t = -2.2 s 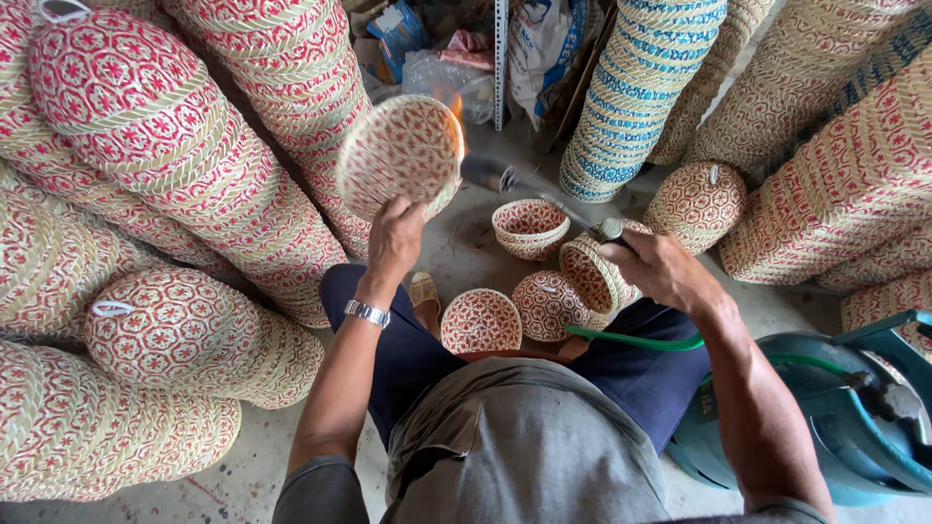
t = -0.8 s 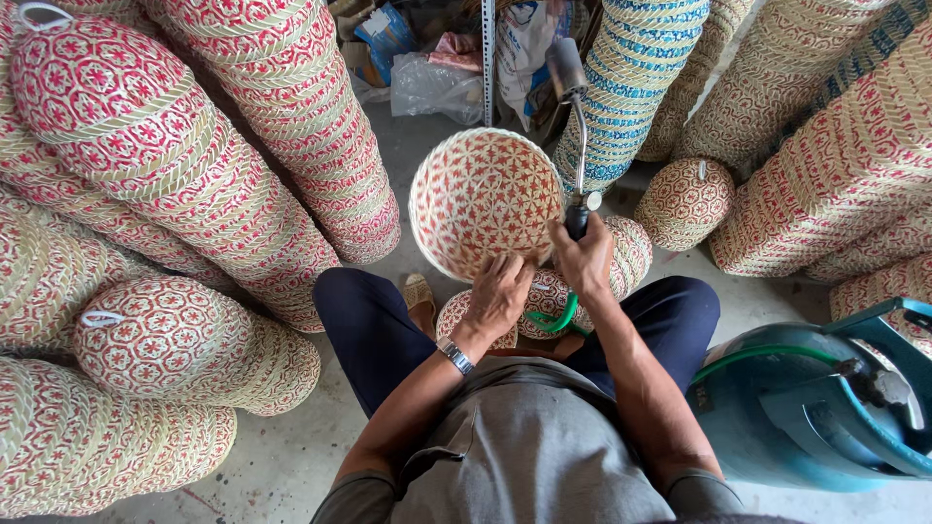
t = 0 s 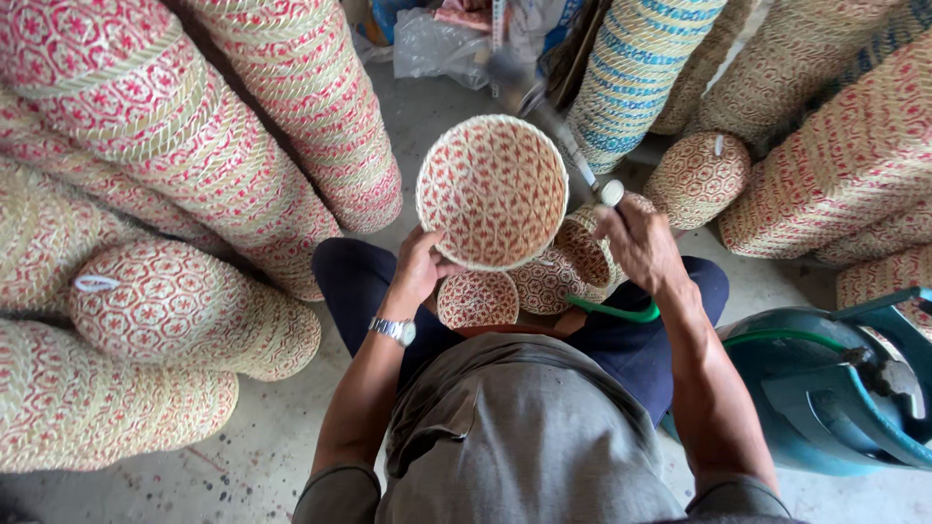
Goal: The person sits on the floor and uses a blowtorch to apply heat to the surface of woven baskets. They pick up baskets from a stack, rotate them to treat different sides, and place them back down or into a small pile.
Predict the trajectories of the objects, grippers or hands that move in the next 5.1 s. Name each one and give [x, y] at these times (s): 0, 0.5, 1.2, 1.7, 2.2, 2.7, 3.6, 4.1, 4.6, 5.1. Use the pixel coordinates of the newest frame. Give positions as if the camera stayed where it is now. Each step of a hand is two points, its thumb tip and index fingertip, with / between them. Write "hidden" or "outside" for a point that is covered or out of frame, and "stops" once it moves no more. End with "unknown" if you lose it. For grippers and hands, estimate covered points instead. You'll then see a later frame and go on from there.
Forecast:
gas blowtorch with green hose: [580, 163] [522, 207] [505, 209] [536, 226] [545, 223] [565, 191] [520, 232] [609, 189] [568, 212] [551, 224]
red-patterned woven basket: [492, 192] [440, 151] [421, 145] [390, 142] [389, 149] [413, 156] [476, 175] [438, 165] [413, 156] [385, 156]
left hand: [438, 231]/[446, 217] [414, 222]/[403, 201] [412, 223]/[385, 204] [393, 220]/[370, 204] [393, 220]/[381, 214] [395, 223]/[383, 210] [427, 213]/[431, 210] [402, 219]/[405, 213] [385, 219]/[410, 221] [376, 213]/[398, 216]
right hand: [598, 215]/[603, 229] [546, 253]/[561, 248] [528, 258]/[545, 252] [564, 270]/[573, 259] [574, 263]/[585, 266] [591, 230]/[608, 237] [551, 253]/[563, 247] [634, 234]/[640, 259] [613, 258]/[623, 288] [599, 258]/[603, 284]

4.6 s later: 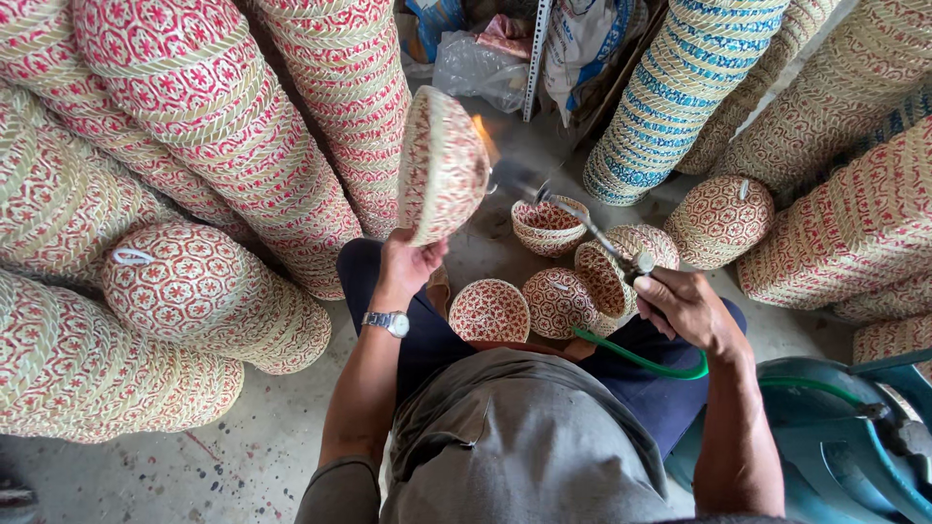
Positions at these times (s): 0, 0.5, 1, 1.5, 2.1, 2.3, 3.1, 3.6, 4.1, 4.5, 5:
gas blowtorch with green hose: [594, 230] [576, 240] [634, 197] [643, 178] [631, 182] [627, 186] [612, 182] [626, 191] [616, 187] [611, 198] [557, 238]
red-patterned woven basket: [441, 164] [414, 162] [318, 160] [84, 205] [169, 260] [170, 268] [148, 292] stops
red-patterned woven basket: [489, 313] [489, 313] [489, 313] [489, 313] [489, 313] [489, 313] [489, 313] [489, 313] [480, 317] [484, 285] [433, 163]
left hand: [410, 223]/[435, 226] [403, 216]/[423, 221] [352, 231]/[333, 212] [78, 279]/outside [187, 303]/[135, 274] [159, 261]/[58, 273] [297, 218]/[247, 202] [489, 320]/[484, 286] [460, 308]/[450, 292] [451, 290]/[445, 282] [415, 216]/[402, 196]
right hand: [637, 278]/[644, 310] [623, 278]/[624, 303] [652, 244]/[637, 259] [667, 234]/[663, 260] [654, 232]/[650, 249] [650, 234]/[646, 250] [624, 221]/[620, 248] [627, 228]/[623, 242] [619, 228]/[611, 234] [614, 232]/[604, 241] [583, 276]/[589, 292]

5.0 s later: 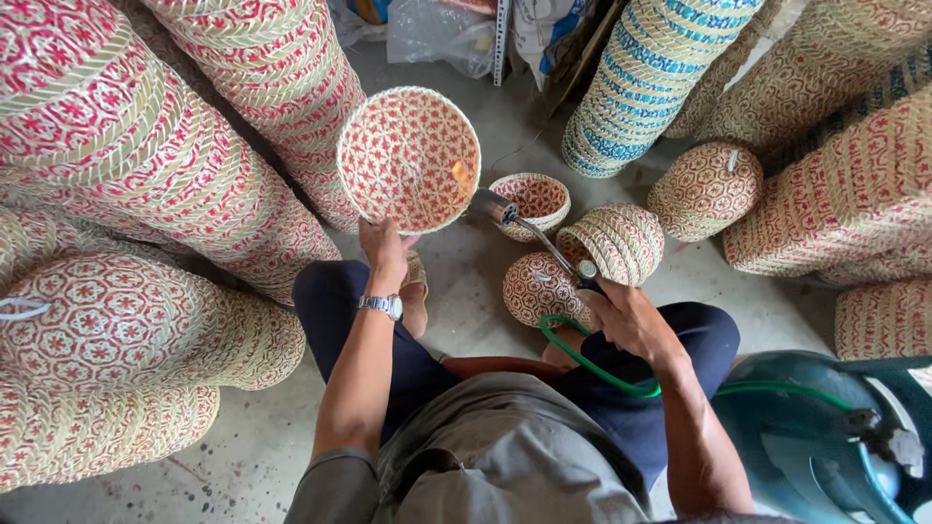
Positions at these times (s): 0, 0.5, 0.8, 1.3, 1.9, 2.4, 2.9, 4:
gas blowtorch with green hose: [553, 247] [572, 233] [549, 233] [570, 273] [541, 235] [611, 221] [649, 194] [529, 262]
red-patterned woven basket: [408, 160] [446, 190] [471, 195] [401, 167] [446, 197] [457, 202] [526, 260] [465, 213]
left hand: [393, 221]/[377, 198] [413, 237]/[396, 212] [433, 236]/[421, 220] [395, 234]/[366, 215] [434, 261]/[408, 237] [462, 265]/[441, 248] [469, 280]/[440, 255] [428, 264]/[411, 233]
right hand: [584, 291]/[592, 307] [588, 283]/[596, 309] [566, 290]/[575, 301] [591, 329]/[603, 340] [555, 290]/[570, 296] [572, 287]/[580, 297] [596, 262]/[616, 266] [552, 317]/[565, 304]

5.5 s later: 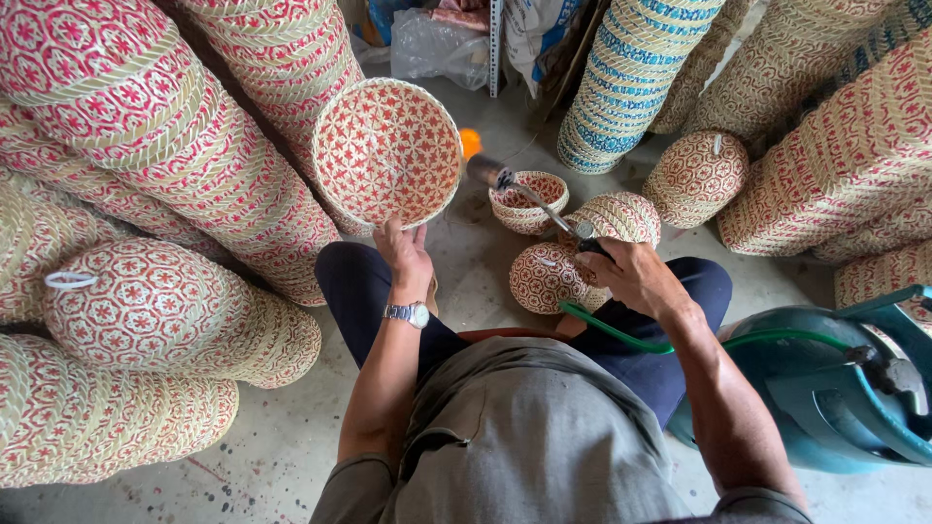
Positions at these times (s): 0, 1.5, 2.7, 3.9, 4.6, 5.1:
gas blowtorch with green hose: [553, 214] [609, 202] [579, 194] [581, 211] [563, 233] [572, 227]
red-patterned woven basket: [387, 153] [422, 160] [441, 189] [405, 154] [404, 147] [391, 143]
left hand: [397, 216]/[384, 212] [363, 128]/[361, 120] [408, 172]/[413, 155] [337, 185]/[357, 163] [338, 163]/[342, 161] [321, 182]/[338, 162]
right hand: [583, 260]/[588, 259] [654, 248]/[664, 278] [616, 227]/[627, 256] [617, 245]/[631, 275] [604, 262]/[620, 286] [611, 252]/[624, 281]

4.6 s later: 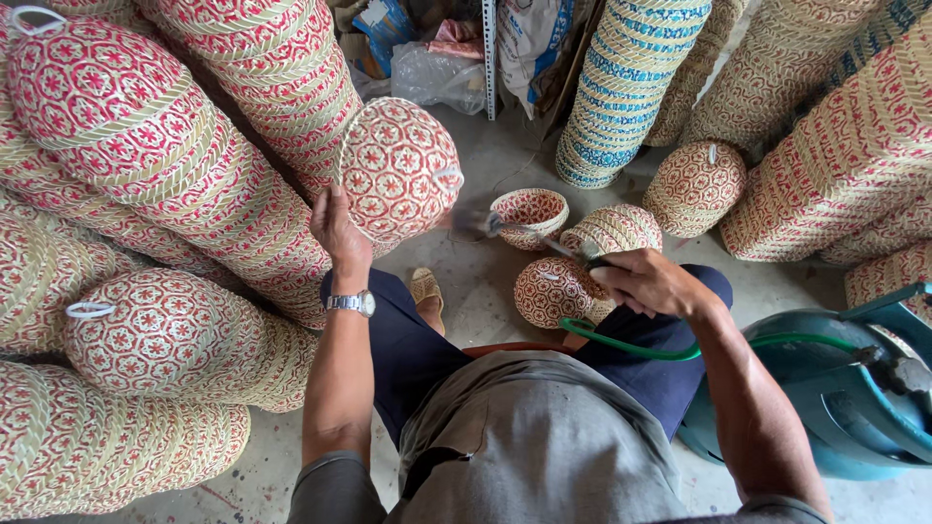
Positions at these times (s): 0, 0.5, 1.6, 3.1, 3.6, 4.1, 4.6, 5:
gas blowtorch with green hose: [555, 245] [564, 238] [589, 197] [605, 153] [570, 166] [560, 170] stops
red-patterned woven basket: [399, 170] [387, 167] [417, 175] [179, 243] [121, 316] [127, 317] [124, 320] [148, 345]
left hand: [336, 189]/[340, 187] [321, 208]/[337, 188] [351, 200]/[361, 183] [143, 329]/[129, 308] [78, 392]/[85, 376] [132, 298]/[35, 312] [37, 310]/[42, 308] [72, 296]/[14, 287]
right hand: [596, 270]/[614, 294] [602, 261]/[618, 289] [621, 224]/[631, 252] [635, 206]/[633, 218] [606, 215]/[606, 225] [592, 214]/[590, 223] [590, 216]/[599, 244] [586, 216]/[588, 238]

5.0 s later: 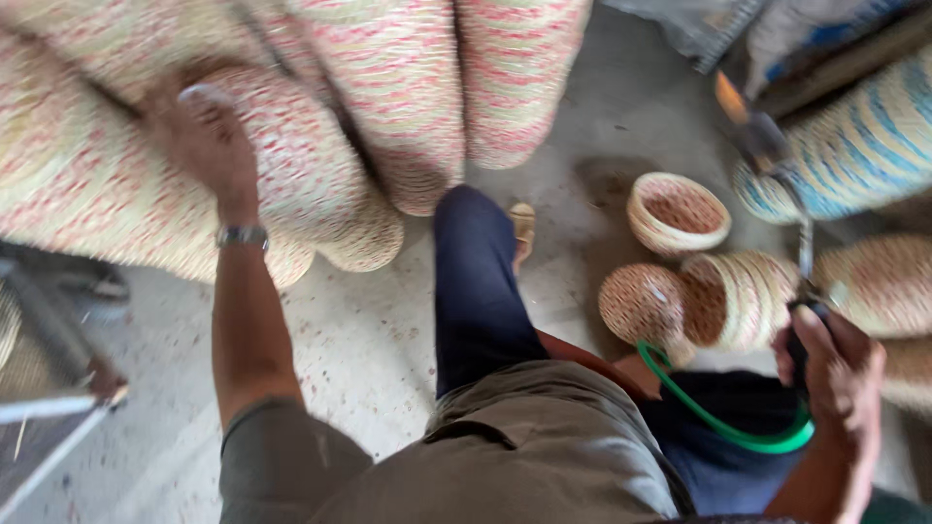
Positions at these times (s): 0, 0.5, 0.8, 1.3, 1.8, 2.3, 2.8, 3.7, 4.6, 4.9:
gas blowtorch with green hose: [805, 247] [827, 252] [841, 257] [821, 253] [795, 250] [769, 244] [779, 247] [807, 272] [754, 342] [773, 351]
red-patterned woven basket: [642, 304] [642, 304] [642, 304] [631, 303] [559, 294] [536, 293] [530, 297] [575, 217] [549, 185] [540, 174]
left hand: [216, 102]/[168, 70] [601, 260]/[612, 234] [636, 311]/[657, 299] [635, 336]/[661, 332] [591, 317]/[582, 312] [565, 303]/[574, 298] [571, 307]/[576, 304] [567, 214]/[561, 197] [506, 162]/[479, 178] [463, 142]/[459, 162]
right hand: [803, 314]/[782, 337] [807, 307]/[796, 317] [815, 312]/[803, 317] [803, 313]/[792, 324] [785, 307]/[766, 300] [766, 299]/[747, 294] [765, 301]/[748, 301] [803, 326]/[776, 333] [786, 430]/[774, 457] [802, 440]/[788, 470]

